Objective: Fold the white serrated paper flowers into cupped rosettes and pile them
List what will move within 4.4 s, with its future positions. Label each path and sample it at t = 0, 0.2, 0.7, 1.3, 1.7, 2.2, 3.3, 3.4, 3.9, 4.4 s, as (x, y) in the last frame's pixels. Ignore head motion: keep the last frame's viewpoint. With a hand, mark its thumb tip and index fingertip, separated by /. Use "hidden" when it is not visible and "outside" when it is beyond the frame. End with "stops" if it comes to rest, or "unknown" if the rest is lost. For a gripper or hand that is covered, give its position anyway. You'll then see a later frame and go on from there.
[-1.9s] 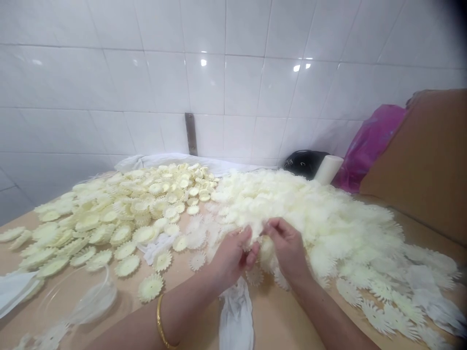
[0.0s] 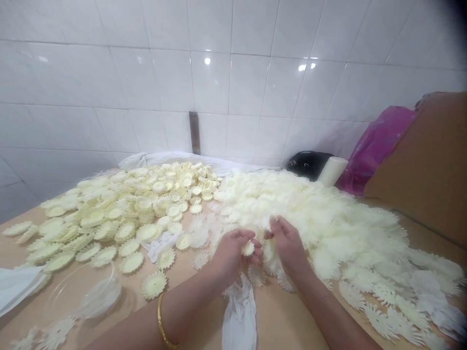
cream serrated paper flower rosette: (248, 249) (245, 248) (238, 244) (238, 231) (235, 241) (239, 244) (240, 230) (241, 231) (244, 239) (243, 237)
left hand: (251, 239)/(252, 236) (255, 230)/(254, 238) (249, 230)/(238, 232) (243, 227)/(238, 232) (244, 222)/(243, 230) (247, 230)/(241, 232) (246, 221)/(242, 234) (244, 219)/(242, 235) (251, 220)/(243, 244) (254, 236)/(254, 230)
right hand: (275, 218)/(275, 235) (260, 229)/(270, 247) (278, 219)/(280, 217) (242, 221)/(245, 233) (248, 220)/(256, 231) (252, 216)/(262, 235) (254, 220)/(245, 222) (252, 222)/(243, 222) (250, 220)/(245, 224) (265, 215)/(263, 211)

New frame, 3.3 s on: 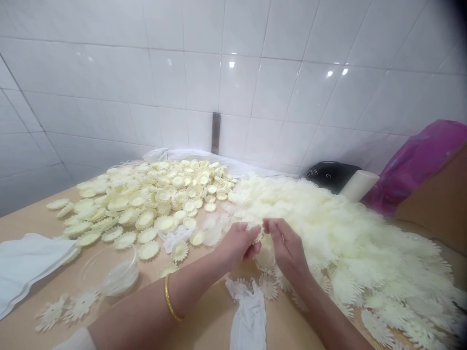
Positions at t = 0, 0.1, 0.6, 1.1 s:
cream serrated paper flower rosette: (257, 233) (258, 235) (261, 243) (259, 241)
left hand: (264, 225)/(259, 238) (262, 223)/(258, 239) (270, 224)/(259, 248) (272, 242)/(271, 235)
right hand: (273, 225)/(262, 226) (271, 227)/(260, 225) (269, 224)/(263, 228) (284, 221)/(282, 217)

